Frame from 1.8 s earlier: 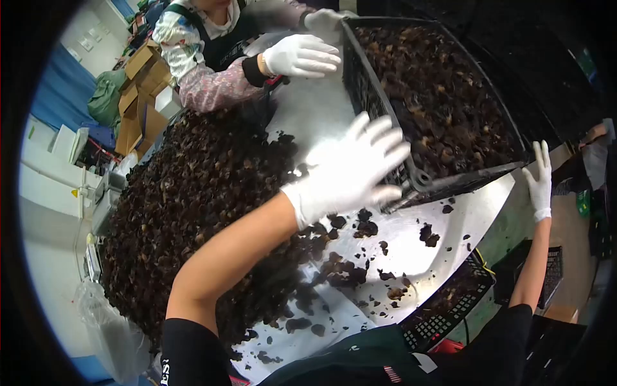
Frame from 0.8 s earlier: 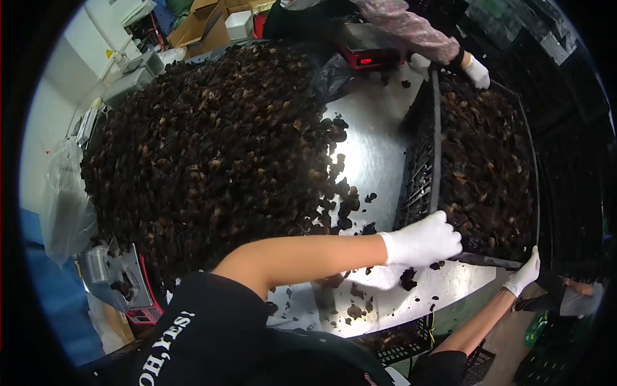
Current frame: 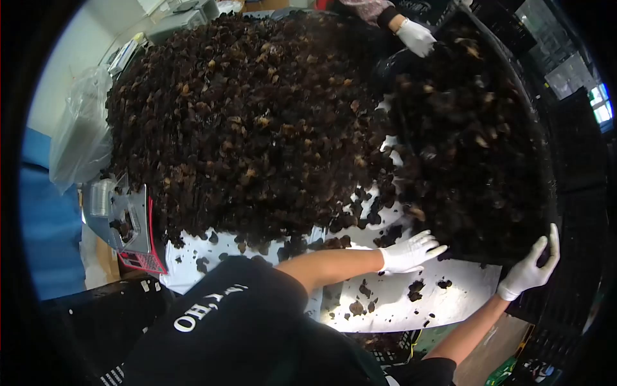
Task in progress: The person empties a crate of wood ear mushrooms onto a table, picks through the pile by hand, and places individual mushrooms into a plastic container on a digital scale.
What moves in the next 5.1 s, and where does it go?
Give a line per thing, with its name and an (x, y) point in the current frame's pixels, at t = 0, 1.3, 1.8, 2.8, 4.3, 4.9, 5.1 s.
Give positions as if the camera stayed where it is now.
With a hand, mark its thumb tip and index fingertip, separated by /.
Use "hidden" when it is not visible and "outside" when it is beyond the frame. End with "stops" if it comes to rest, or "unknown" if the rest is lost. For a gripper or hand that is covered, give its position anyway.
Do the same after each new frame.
black plastic crate: (477, 145) (434, 134) stops
batch of wood ear mushrooms: (468, 145) (383, 185) (332, 177) (366, 193) stops
small dark mushroom scrap: hidden hidden hidden hidden (359, 325) (360, 335) (366, 343)
left hand: (424, 269)/(443, 246) (299, 217)/(305, 205) (291, 217)/(300, 197) (224, 300)/(205, 279) (227, 293)/(213, 268) (229, 280)/(214, 254) (230, 279)/(216, 253)
right hand: (545, 236)/(553, 229) (349, 238)/(373, 220) (347, 216)/(354, 206) (313, 279)/(340, 260) (354, 328)/(358, 325) (357, 338)/(360, 333) (366, 347)/(365, 343)

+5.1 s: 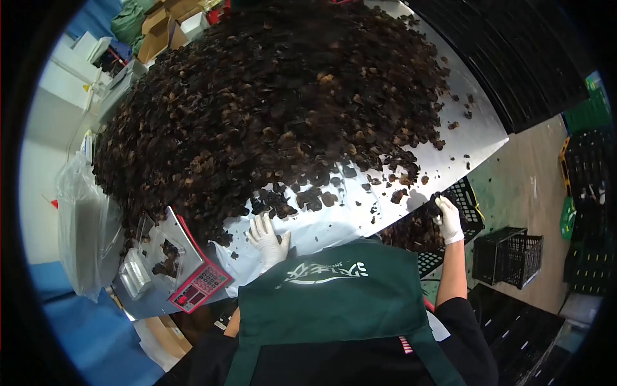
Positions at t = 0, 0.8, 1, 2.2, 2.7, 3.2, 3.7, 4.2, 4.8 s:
small brown mushroom pieces: hidden (405, 179) (388, 177) (422, 174) (393, 180) (389, 187) hidden hidden hidden
left hand: (288, 233)/(263, 214) (287, 233)/(266, 215) (287, 234)/(265, 215) (286, 234)/(266, 215) (285, 234)/(266, 215) (286, 234)/(267, 215) (286, 235)/(268, 215) (287, 235)/(267, 217) (256, 266)/(238, 254)
right hand: (438, 201)/(435, 198) (408, 184)/(412, 172) (383, 181)/(387, 171) (418, 178)/(427, 164) (388, 181)/(394, 172) (386, 191)/(390, 180) (436, 207)/(440, 201) (376, 204)/(384, 207) (312, 191)/(307, 182)

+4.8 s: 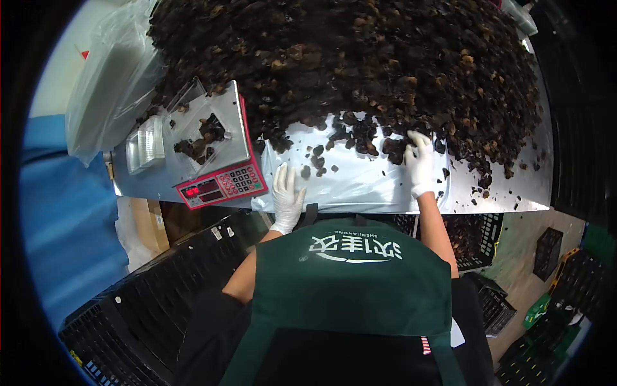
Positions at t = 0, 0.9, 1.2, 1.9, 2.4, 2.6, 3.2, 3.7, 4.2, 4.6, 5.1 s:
right hand: (410, 145)/(410, 134) (306, 133)/(299, 105) (345, 185)/(331, 165) (302, 147)/(293, 123) (256, 83)/(237, 48) (255, 70)/(230, 48) (210, 30)/(213, 26) (208, 47)/(205, 39) (197, 18)/(199, 5) (223, 37)/(228, 36) (217, 59)/(204, 65)

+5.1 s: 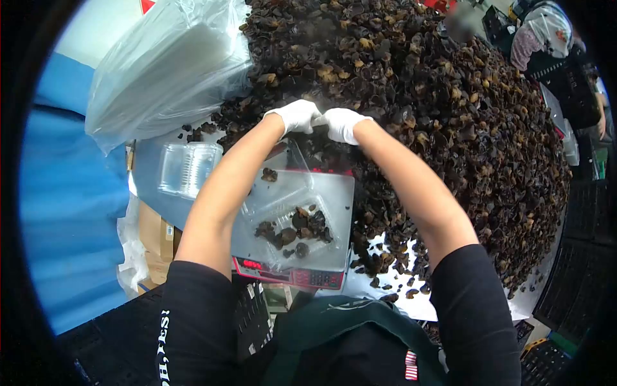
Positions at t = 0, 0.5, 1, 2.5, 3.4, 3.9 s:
left hand: (309, 133)/(308, 122) (325, 142)/(327, 125) (373, 302)/(368, 277) (369, 300)/(355, 280) (401, 296)/(400, 294) (302, 322)/(293, 314)
right hand: (333, 128)/(311, 124) (425, 215)/(423, 204) (409, 294)/(409, 280) (416, 278)/(406, 271) (427, 276)/(418, 277) (403, 263)/(416, 244)

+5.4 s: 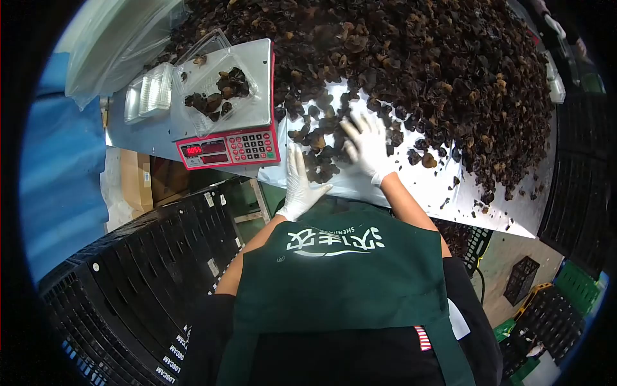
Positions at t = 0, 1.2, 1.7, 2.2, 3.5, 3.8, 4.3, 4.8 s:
wood ear mushroom with tan base: hidden (318, 143) (314, 137) (316, 141) (216, 114) stops
small dark wood ear mushroom: hidden hidden hidden hidden (189, 68) (175, 69) (146, 70) hidden
right hand: (349, 141)/(347, 120) (334, 148)/(337, 137) (329, 152)/(323, 148) (326, 152)/(321, 151) (498, 243)/(499, 238) (490, 220)/(491, 216) (482, 214)/(481, 210) (475, 204)/(475, 199)

